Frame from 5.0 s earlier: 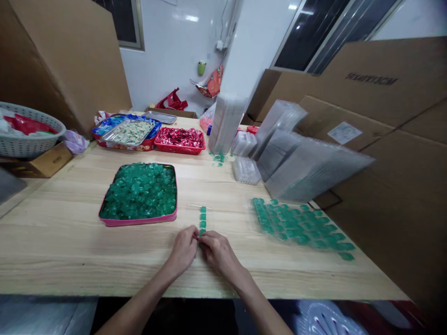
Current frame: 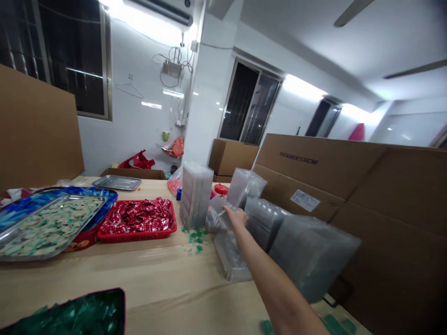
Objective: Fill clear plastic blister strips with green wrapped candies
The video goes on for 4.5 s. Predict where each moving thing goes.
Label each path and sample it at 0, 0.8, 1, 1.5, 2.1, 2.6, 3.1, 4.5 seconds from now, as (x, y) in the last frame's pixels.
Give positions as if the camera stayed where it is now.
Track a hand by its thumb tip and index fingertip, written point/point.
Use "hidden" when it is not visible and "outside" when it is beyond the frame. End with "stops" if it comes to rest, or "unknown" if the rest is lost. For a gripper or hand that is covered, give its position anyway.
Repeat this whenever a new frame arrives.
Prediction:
stack of clear blister strips: (219, 214) (179, 327) outside outside stops
right hand: (224, 206)/(234, 209) outside/(209, 307) outside outside outside outside outside outside

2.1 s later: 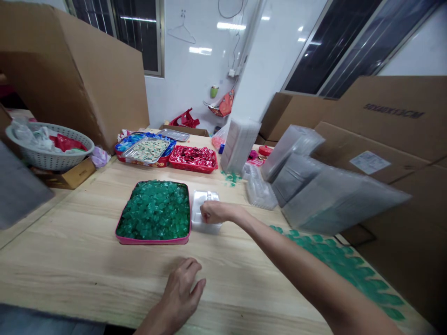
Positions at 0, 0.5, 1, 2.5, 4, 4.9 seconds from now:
clear blister strip: hidden hidden hidden (202, 284) (177, 285) (161, 286)
clear blister strip: hidden hidden hidden (206, 209) (222, 269) (215, 277)
left hand: (200, 278)/(205, 273) (199, 284)/(204, 278) (199, 285)/(203, 280) (207, 305)/(211, 279) (178, 308)/(184, 278) (151, 248)/(157, 250)
right hand: (211, 221)/(206, 224) (210, 221)/(205, 223) (209, 221)/(206, 222) (210, 221)/(206, 223) (222, 294)/(222, 307) (167, 235)/(169, 228)

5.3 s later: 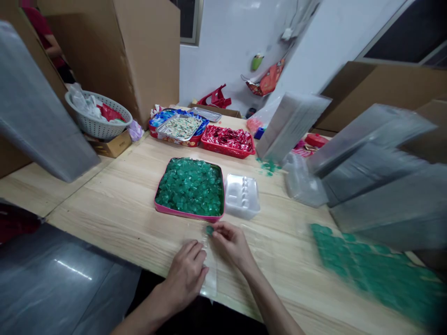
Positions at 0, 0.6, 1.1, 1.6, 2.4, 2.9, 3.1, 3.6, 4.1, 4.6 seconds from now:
green wrapped candy: hidden hidden (212, 205) (205, 246) stops
green wrapped candy: hidden hidden hidden hidden hidden (215, 205) (212, 217) (205, 248) (201, 256) (201, 256)
left hand: (204, 267)/(209, 258) (203, 268)/(209, 260) (203, 269)/(209, 260) (204, 269)/(208, 264) (202, 268)/(208, 263) (203, 268)/(208, 264) (202, 254)/(207, 255) (202, 245)/(206, 246) (195, 244)/(201, 246) (197, 248)/(202, 249)
right hand: (212, 233)/(211, 229) (212, 235)/(203, 234) (214, 206)/(209, 204) (214, 248)/(206, 250) (219, 205)/(215, 209) (220, 206)/(214, 206) (215, 218)/(215, 217) (209, 250)/(209, 247) (207, 259)/(202, 269) (217, 208)/(211, 209)

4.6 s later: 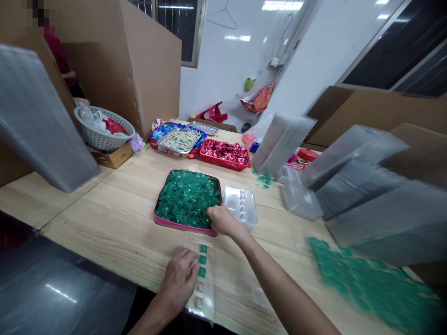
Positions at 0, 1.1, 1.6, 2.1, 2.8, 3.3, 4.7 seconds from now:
right hand: (215, 221)/(210, 221) (204, 292)/(203, 291) (202, 289)/(200, 303) (216, 219)/(209, 220) (209, 298)/(206, 297) (205, 305)/(201, 310) unknown

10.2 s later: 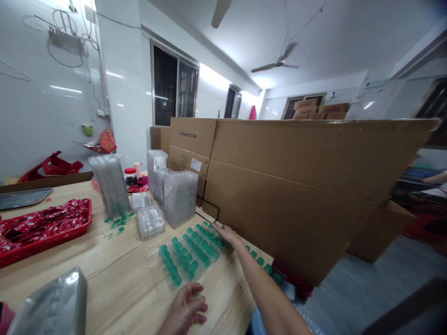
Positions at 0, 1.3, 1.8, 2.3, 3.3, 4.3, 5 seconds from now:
clear blister strip: (264, 265) (253, 257) (236, 248) (236, 248) hidden hidden hidden
left hand: (204, 296)/(200, 288) (145, 271)/(131, 269) (153, 265)/(141, 261) outside unknown

